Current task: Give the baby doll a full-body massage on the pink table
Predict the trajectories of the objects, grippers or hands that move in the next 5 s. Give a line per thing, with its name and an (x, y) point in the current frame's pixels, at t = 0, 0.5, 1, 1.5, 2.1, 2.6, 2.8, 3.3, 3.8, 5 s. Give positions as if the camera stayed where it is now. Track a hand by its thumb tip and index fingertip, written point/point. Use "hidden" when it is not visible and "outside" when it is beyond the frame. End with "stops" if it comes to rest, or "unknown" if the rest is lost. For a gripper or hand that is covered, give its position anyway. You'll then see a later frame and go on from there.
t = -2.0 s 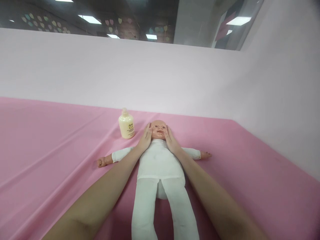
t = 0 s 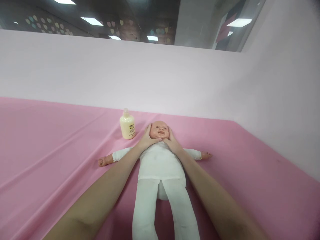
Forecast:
left hand: (162, 139)/(151, 122) (156, 137)/(151, 123) (152, 136)/(152, 123) (153, 137)/(151, 123) (156, 139)/(151, 122) (159, 139)/(151, 123) (161, 139)/(151, 123) (157, 139)/(151, 123) (153, 139)/(151, 123) (158, 137)/(151, 122)

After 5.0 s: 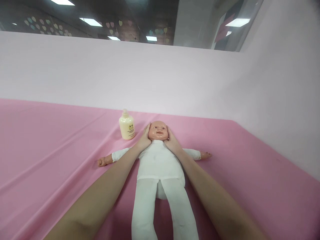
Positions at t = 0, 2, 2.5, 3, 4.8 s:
baby doll in white bodysuit: (160, 165) (160, 165) (160, 165) (160, 164) (146, 170)

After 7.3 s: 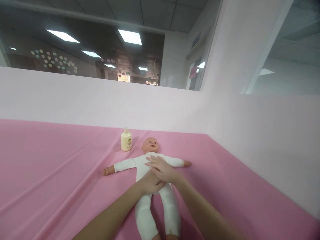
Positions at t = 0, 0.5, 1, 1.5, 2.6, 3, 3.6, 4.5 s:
right hand: (153, 166)/(146, 163) (153, 162)/(150, 158) (153, 169)/(154, 160) (152, 174)/(148, 182) (150, 167)/(147, 160) (151, 161)/(154, 152) (152, 165)/(151, 155) (153, 175)/(146, 175)

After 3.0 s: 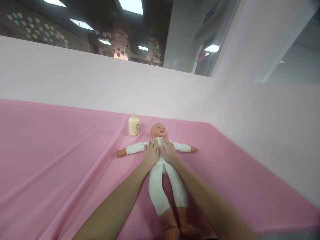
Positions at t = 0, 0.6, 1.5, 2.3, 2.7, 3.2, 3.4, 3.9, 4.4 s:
left hand: (158, 148)/(158, 141) (158, 150)/(160, 142) (155, 146)/(155, 140) (163, 162)/(175, 164) (160, 158)/(168, 160) (158, 153)/(162, 155) (160, 149)/(164, 147) (158, 145)/(161, 141) (156, 145)/(155, 139)
right hand: (160, 146)/(162, 138) (161, 149)/(159, 141) (164, 159)/(158, 158) (166, 145)/(160, 145) (161, 146)/(155, 143) (164, 153)/(167, 145) (161, 158)/(164, 149) (161, 163)/(155, 161) (166, 148)/(172, 157)

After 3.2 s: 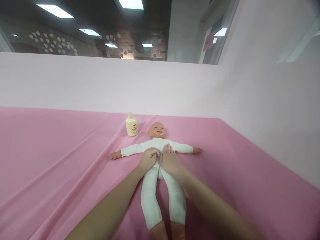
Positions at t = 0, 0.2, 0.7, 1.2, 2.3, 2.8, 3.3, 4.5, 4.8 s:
left hand: (155, 155)/(159, 158) (157, 150)/(162, 148) (155, 147)/(159, 142) (154, 146)/(154, 139) (161, 154)/(161, 163) (155, 147)/(159, 150) (156, 148)/(160, 142) (162, 156)/(163, 164) (153, 146)/(151, 157)
right hand: (162, 155)/(166, 146) (158, 161)/(162, 150) (155, 167)/(150, 164) (161, 150)/(168, 161) (159, 148)/(152, 146) (167, 142)/(163, 152) (157, 155)/(156, 163) (160, 147)/(154, 143) (161, 145)/(157, 155)

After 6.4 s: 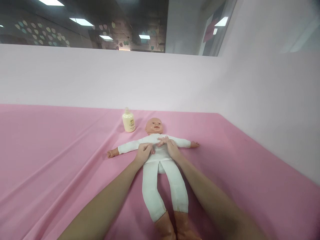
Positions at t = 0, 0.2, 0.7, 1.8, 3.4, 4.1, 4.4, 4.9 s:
left hand: (152, 143)/(152, 153) (150, 140)/(154, 144) (154, 143)/(155, 135) (151, 139)/(155, 146) (135, 141)/(133, 142) (151, 143)/(149, 137) stops
right hand: (168, 136)/(158, 147) (166, 137)/(162, 150) (159, 144)/(160, 156) (163, 138)/(156, 150) (178, 139)/(180, 140) (165, 140)/(166, 136) (147, 157)/(147, 144) (139, 229)/(139, 225)

